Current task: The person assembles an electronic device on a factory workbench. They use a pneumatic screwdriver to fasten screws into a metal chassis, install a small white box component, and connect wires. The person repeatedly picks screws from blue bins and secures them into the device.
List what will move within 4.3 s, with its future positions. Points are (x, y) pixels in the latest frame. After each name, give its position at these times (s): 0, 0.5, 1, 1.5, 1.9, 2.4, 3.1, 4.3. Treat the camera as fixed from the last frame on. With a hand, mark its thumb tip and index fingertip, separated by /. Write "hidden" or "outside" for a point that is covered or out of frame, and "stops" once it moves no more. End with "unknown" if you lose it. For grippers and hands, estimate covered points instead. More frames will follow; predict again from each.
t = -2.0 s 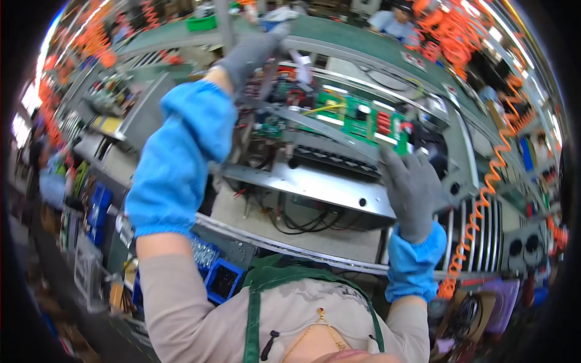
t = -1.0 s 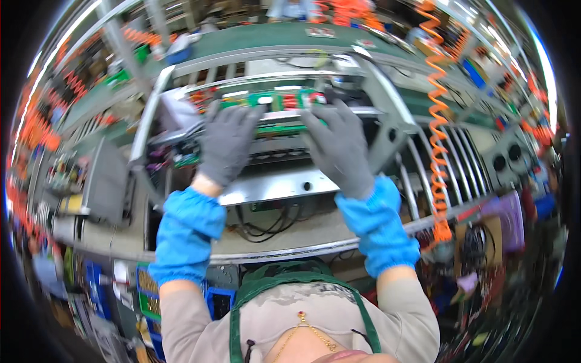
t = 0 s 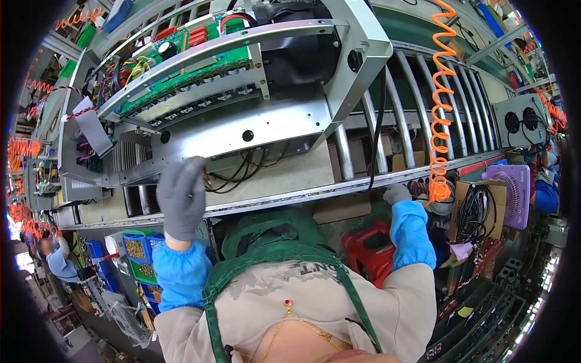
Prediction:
pneumatic screwdriver: hidden (397, 199) (402, 223) (291, 210) (276, 204) (266, 202) (232, 222) (235, 222)
left hand: (196, 173)/(196, 154) (235, 222)/(233, 210) (280, 221)/(281, 205) (282, 207)/(280, 203) (175, 263)/(174, 260) (175, 266)/(177, 268) (167, 203)/(177, 192) (171, 233)/(170, 225)
right hand: (388, 194)/(389, 194) (398, 201)/(400, 199) (406, 216)/(405, 206) (302, 242)/(294, 209) (284, 207)/(282, 202) (266, 211)/(270, 198) (244, 248)/(227, 198) (243, 247)/(235, 201)

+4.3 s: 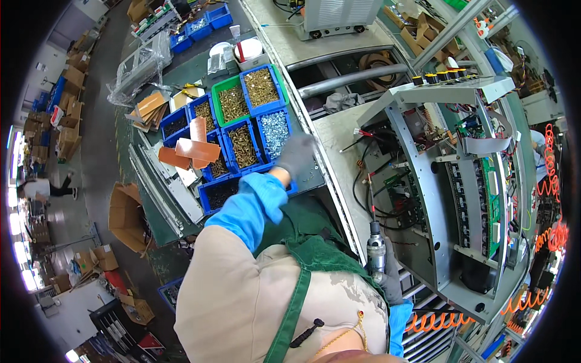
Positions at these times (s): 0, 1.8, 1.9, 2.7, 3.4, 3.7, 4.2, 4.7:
pneumatic screwdriver: (376, 252) (421, 322) (420, 323) (423, 317) (426, 313) (429, 311) (434, 315) (437, 315)
small brass screw: (369, 174) (487, 282) (486, 282) (489, 274) (491, 269) (494, 268) stops
left hand: (314, 151)/(320, 146) (481, 255)/(483, 255) (480, 257)/(481, 257) (482, 250)/(484, 248) (486, 249)/(486, 246) (486, 247)/(487, 244) (485, 246)/(486, 244) (503, 253)/(502, 250)
right hand: (373, 278)/(383, 239) (411, 337)/(431, 317) (409, 339)/(429, 318) (414, 330)/(435, 311) (416, 327)/(438, 308) (421, 325)/(441, 306) (426, 326)/(445, 310) (439, 334)/(450, 307)

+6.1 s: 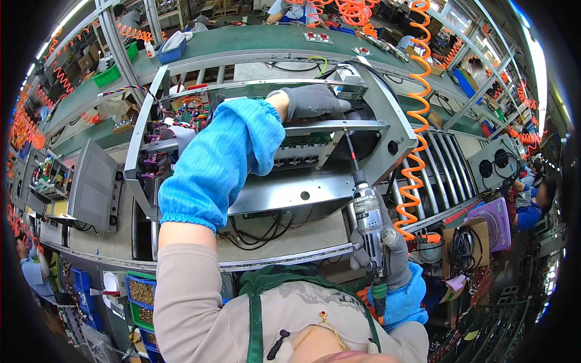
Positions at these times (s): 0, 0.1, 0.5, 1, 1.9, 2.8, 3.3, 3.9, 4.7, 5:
pneumatic screwdriver: (369, 218) (367, 218) (363, 221) (362, 219) (362, 219) (364, 223) (356, 236) (358, 236) (357, 221) (358, 220)
left hand: (350, 111)/(335, 120) (348, 116)/(335, 120) (347, 120)/(343, 117) (344, 125)/(345, 116) (340, 129)/(348, 120) (358, 172)/(387, 167) (346, 213)/(369, 215) (347, 217)/(373, 213) (336, 132)/(347, 119) (335, 132)/(349, 118)
right hand: (389, 232)/(372, 196) (386, 232)/(370, 196) (381, 234)/(368, 197) (382, 234)/(368, 197) (361, 236)/(375, 191) (381, 223)/(364, 201) (362, 261)/(337, 262) (374, 255)/(348, 245) (367, 236)/(368, 194) (381, 223)/(345, 219)

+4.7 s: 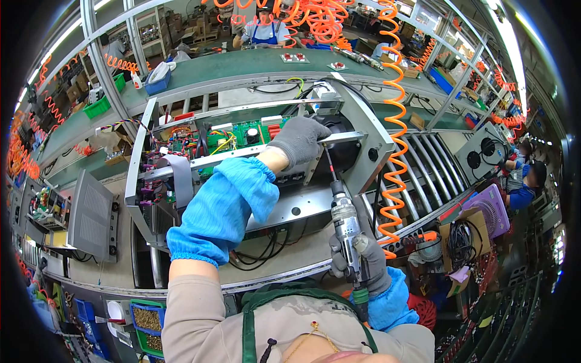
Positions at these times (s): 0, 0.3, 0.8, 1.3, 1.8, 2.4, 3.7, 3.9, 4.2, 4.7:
left hand: (318, 148)/(328, 134) (318, 148)/(329, 133) (318, 148)/(330, 134) (319, 148)/(331, 135) (321, 147)/(332, 132) (340, 176)/(363, 163) (316, 149)/(325, 130) (321, 147)/(329, 133) (318, 145)/(327, 132) (322, 142)/(331, 122)
right hand: (357, 240)/(354, 202) (371, 228)/(336, 228) (330, 243)/(322, 254) (364, 242)/(358, 201) (365, 237)/(359, 201) (378, 219)/(347, 207) (361, 240)/(342, 232) (369, 232)/(347, 213) (368, 233)/(355, 204) (361, 237)/(334, 252)

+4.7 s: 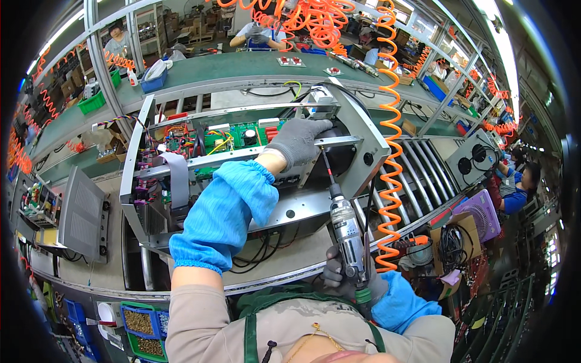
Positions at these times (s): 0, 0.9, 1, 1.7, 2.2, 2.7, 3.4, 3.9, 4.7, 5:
pneumatic screwdriver: (347, 231) (356, 229) (355, 228) (364, 219) (368, 220) (363, 223) (354, 235) (276, 267) (268, 287) (262, 293)
metal chassis with circuit boards: (255, 178) (255, 178) (255, 178) (252, 183) (255, 184) (249, 187) (238, 194) (259, 187) stops
gray ribbon cable: (178, 175) (178, 175) (178, 175) (178, 175) (178, 175) (193, 164) (141, 117) hidden hidden hidden
left hand: (318, 145)/(328, 126) (318, 148)/(325, 137) (317, 149)/(327, 135) (151, 219)/(130, 199) (157, 220)/(137, 199) (209, 190)/(208, 176) (119, 169)/(131, 154) (182, 346)/(176, 345) (175, 326)/(173, 323) (190, 282)/(191, 277)
right hand: (356, 240)/(330, 254) (366, 233)/(349, 217) (362, 232)/(349, 216) (387, 221)/(360, 219) (386, 223)/(362, 214) (382, 220)/(358, 213) (365, 239)/(336, 242) (304, 258)/(281, 266) (282, 295)/(260, 275) (277, 304)/(250, 275)

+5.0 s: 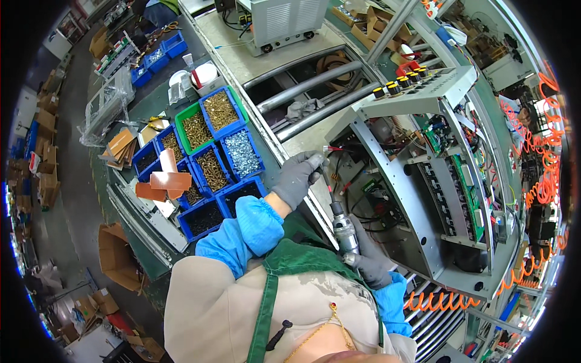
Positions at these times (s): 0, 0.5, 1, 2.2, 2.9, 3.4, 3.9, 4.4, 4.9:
pneumatic screwdriver: (346, 238) (351, 241) (363, 239) (408, 237) (415, 224) (414, 226) (413, 225) (416, 221) (414, 221)
small brass screw: (325, 158) (331, 164) (351, 156) (457, 155) (464, 152) stops
left hand: (318, 157)/(321, 156) (329, 156)/(335, 154) (244, 158)/(241, 154) (471, 120)/(486, 118) (468, 141)/(478, 154) (462, 148)/(469, 160) (460, 147)/(468, 158) (460, 145)/(464, 156) (460, 142)/(463, 154)
right hand: (349, 260)/(352, 216) (360, 263)/(350, 222) (368, 262)/(369, 221) (403, 255)/(425, 225) (425, 241)/(426, 217) (417, 243)/(425, 220) (419, 240)/(426, 218) (410, 233)/(435, 216) (406, 234)/(431, 215)

